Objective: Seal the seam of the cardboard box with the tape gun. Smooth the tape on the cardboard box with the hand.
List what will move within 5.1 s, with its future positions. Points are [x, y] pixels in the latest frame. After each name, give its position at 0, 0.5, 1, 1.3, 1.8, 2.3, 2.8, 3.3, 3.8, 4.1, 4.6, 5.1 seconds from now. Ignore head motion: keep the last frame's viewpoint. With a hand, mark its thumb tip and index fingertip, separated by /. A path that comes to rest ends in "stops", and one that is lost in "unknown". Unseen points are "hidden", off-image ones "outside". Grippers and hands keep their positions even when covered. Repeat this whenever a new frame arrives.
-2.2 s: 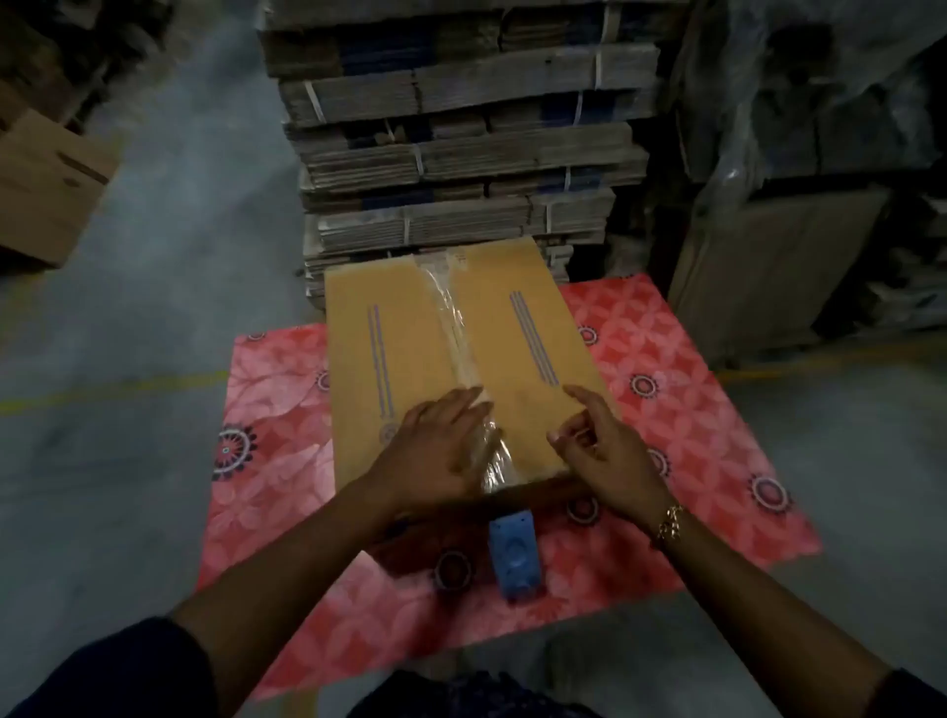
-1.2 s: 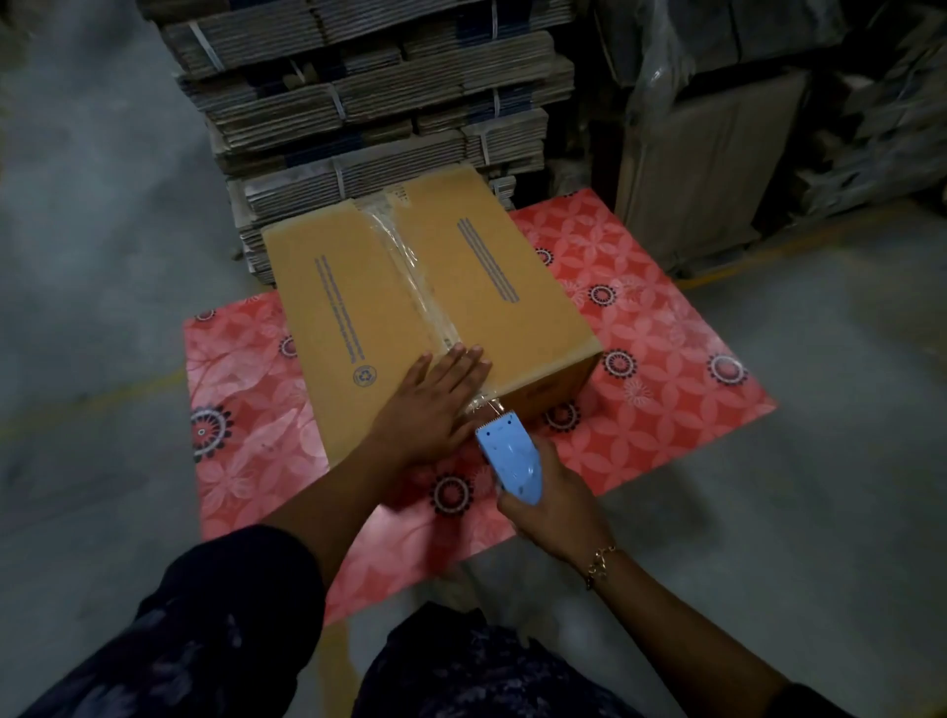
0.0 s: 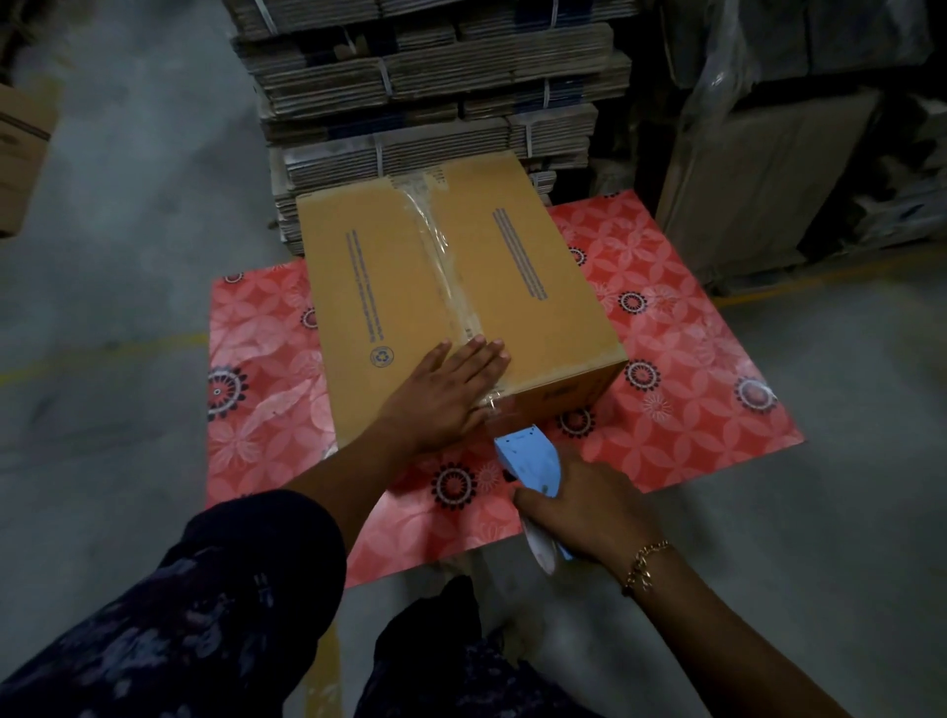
blue tape gun with clear tape roll: [533, 477] [530, 469] [519, 531] [507, 486] [509, 479] stops
left hand: [491, 404]/[500, 353] [499, 412]/[500, 354] [497, 409]/[498, 351] [499, 410]/[500, 350] [499, 409]/[500, 351] [496, 407]/[499, 352] [472, 413]/[496, 412] [476, 412]/[496, 394] [490, 395]/[462, 346] [492, 398]/[461, 350] [494, 417]/[463, 347] [495, 396]/[462, 348]
right hand: [510, 487]/[537, 455] [507, 473]/[525, 463] [525, 566]/[516, 494] [540, 505]/[504, 480] [523, 423]/[522, 422] [519, 427]/[518, 428] [511, 420]/[515, 423] [505, 409]/[509, 419] [521, 407]/[525, 416] [517, 400]/[531, 365] [494, 398]/[496, 336] [504, 399]/[496, 337]

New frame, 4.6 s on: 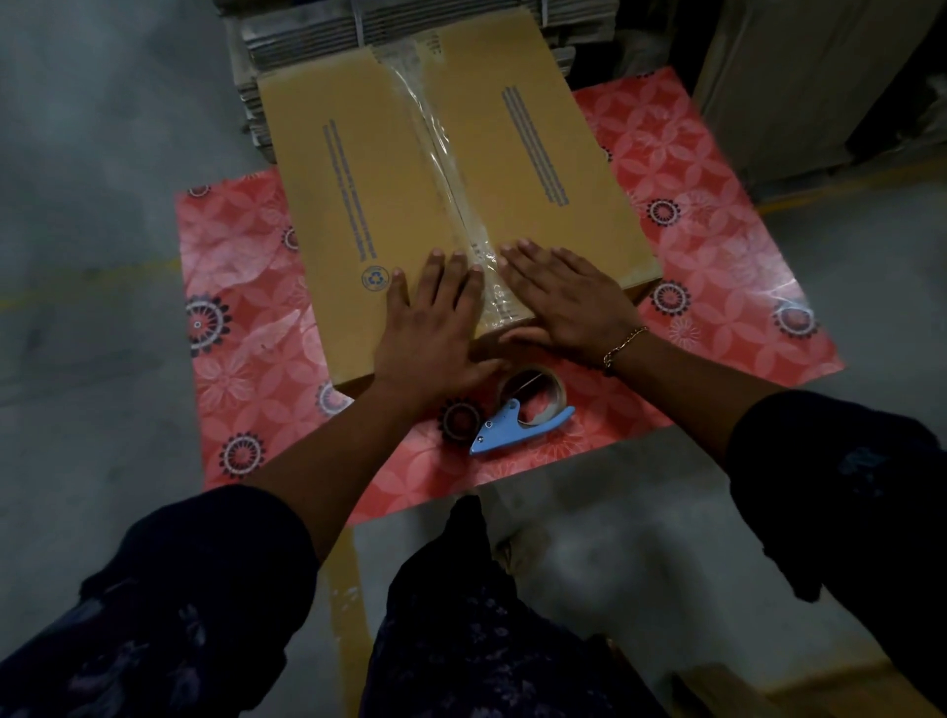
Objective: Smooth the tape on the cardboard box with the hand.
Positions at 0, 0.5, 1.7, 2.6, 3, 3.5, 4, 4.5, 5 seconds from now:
left hand: [505, 351]/[469, 270] [507, 327]/[467, 272] [498, 335]/[463, 273] [510, 319]/[469, 275] [496, 332]/[465, 272] [506, 339]/[466, 273] [494, 334]/[466, 277] [478, 352]/[406, 280] [342, 304]/[318, 308]
right hand: [506, 330]/[508, 257] [517, 331]/[507, 258] [522, 330]/[504, 261] [511, 326]/[506, 261] [526, 336]/[507, 261] [512, 322]/[504, 257] [524, 332]/[505, 261] [554, 313]/[548, 250] [568, 233]/[587, 220]

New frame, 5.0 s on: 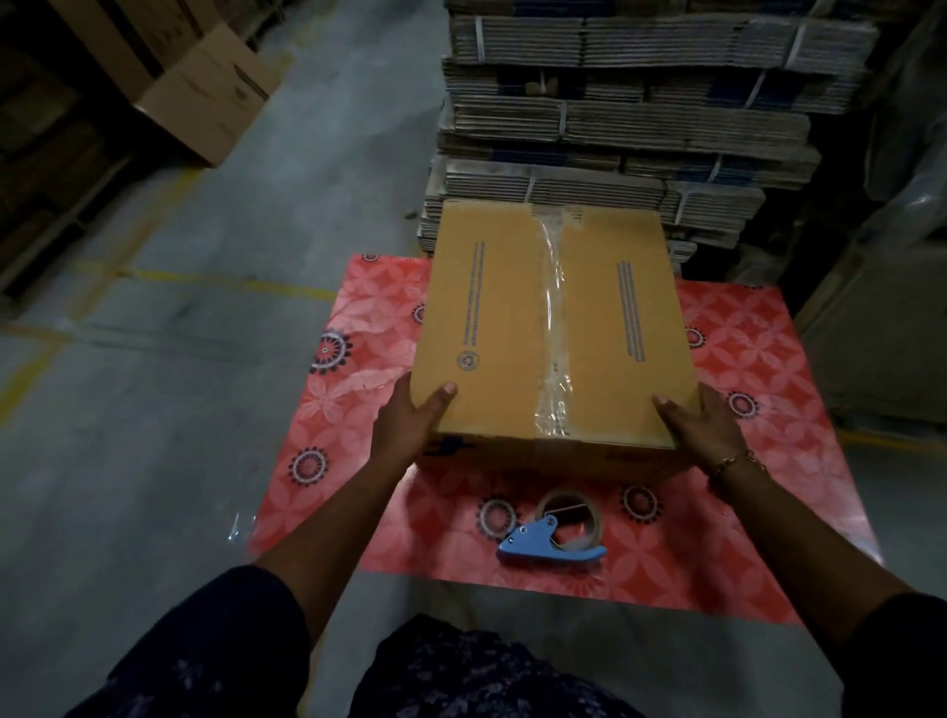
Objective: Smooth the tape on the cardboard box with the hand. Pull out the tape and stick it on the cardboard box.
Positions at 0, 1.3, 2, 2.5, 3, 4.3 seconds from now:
brown cardboard box: [553, 329] [475, 307] stops
blue tape gun with clear tape roll: [553, 531] [552, 533] [592, 319] [595, 273] [609, 248] [581, 338]
left hand: [451, 382]/[427, 376] [512, 386]/[498, 353] [603, 302]/[632, 319] [588, 260]/[625, 265] [601, 238]/[642, 250] [583, 333]/[603, 348]
right hand: [650, 394]/[669, 389] [580, 535]/[592, 534] [659, 293]/[654, 245] [647, 381]/[624, 384] [648, 314]/[632, 344] [602, 427]/[609, 445]

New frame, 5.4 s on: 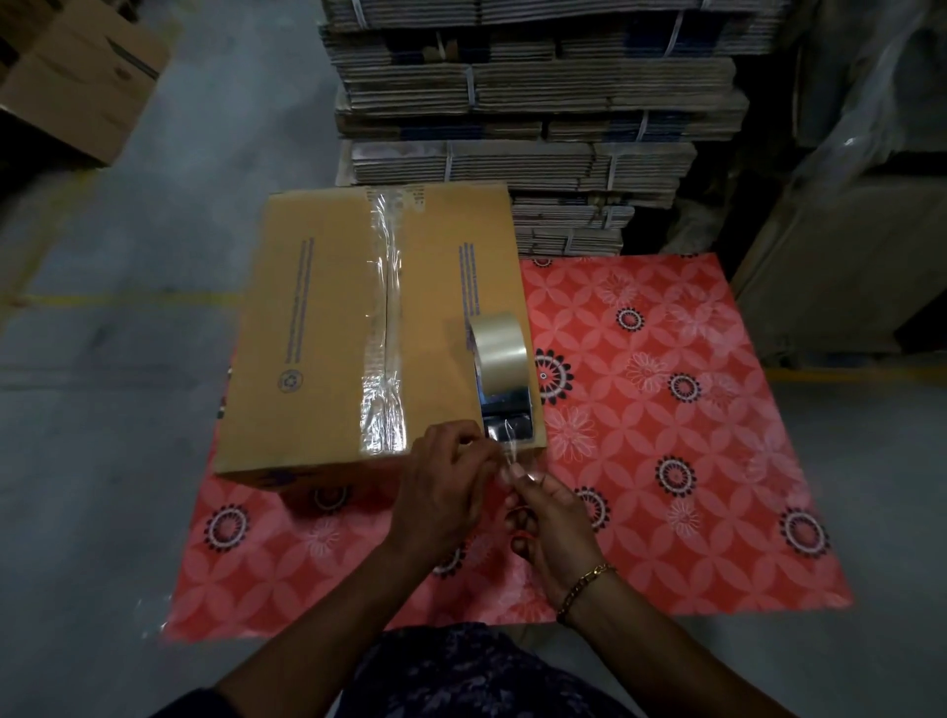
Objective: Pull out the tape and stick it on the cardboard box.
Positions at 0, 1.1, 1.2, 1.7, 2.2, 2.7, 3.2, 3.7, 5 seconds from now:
left hand: [488, 461]/[492, 450] [491, 462]/[492, 428] [488, 469]/[494, 436] [500, 466]/[494, 466] [497, 463]/[491, 465] [504, 456]/[495, 460] [505, 459]/[496, 459] [503, 458]/[473, 452] [504, 437]/[515, 472]
right hand: [505, 471]/[502, 481] [533, 459]/[531, 455] [532, 459]/[530, 455] [534, 459]/[528, 442] [531, 456]/[534, 456] [533, 450]/[534, 451] [537, 452]/[538, 454] [536, 449]/[545, 437] [525, 436]/[516, 468]

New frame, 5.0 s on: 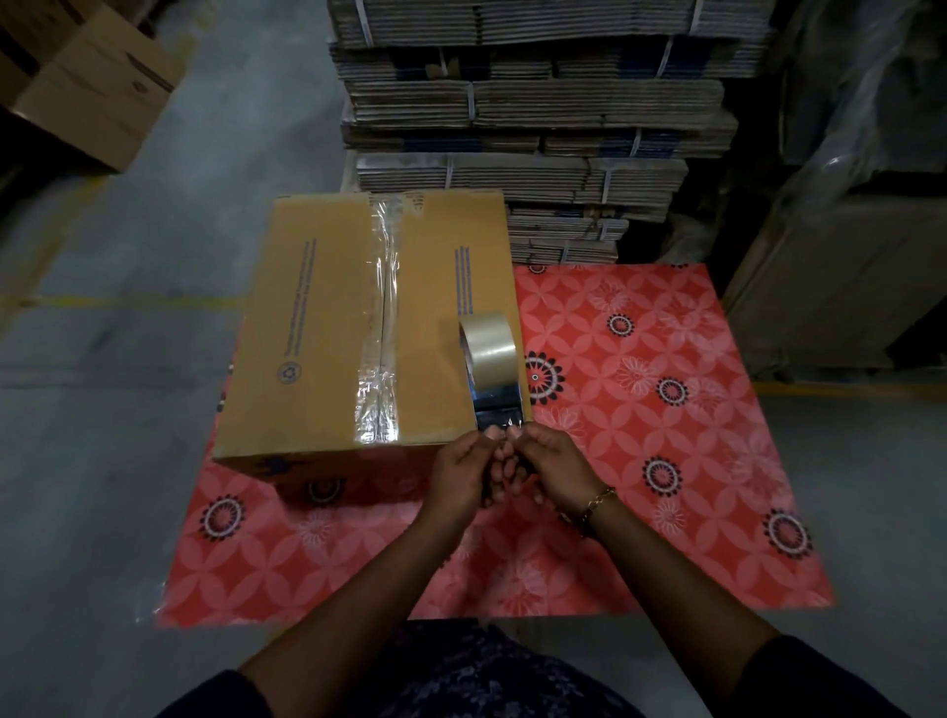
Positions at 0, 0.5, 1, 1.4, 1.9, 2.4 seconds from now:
blue tape gun with clear tape roll: [491, 372] [491, 372] [532, 362] [660, 388] [670, 393] [673, 394]
left hand: [492, 427]/[501, 461] [461, 451]/[472, 458] [487, 376]/[489, 359] [529, 391]/[507, 358] stops
right hand: [512, 427]/[502, 457] [515, 416]/[533, 392] [510, 396]/[546, 370] [654, 406]/[653, 409] [663, 414]/[659, 412] [670, 377]/[688, 357]

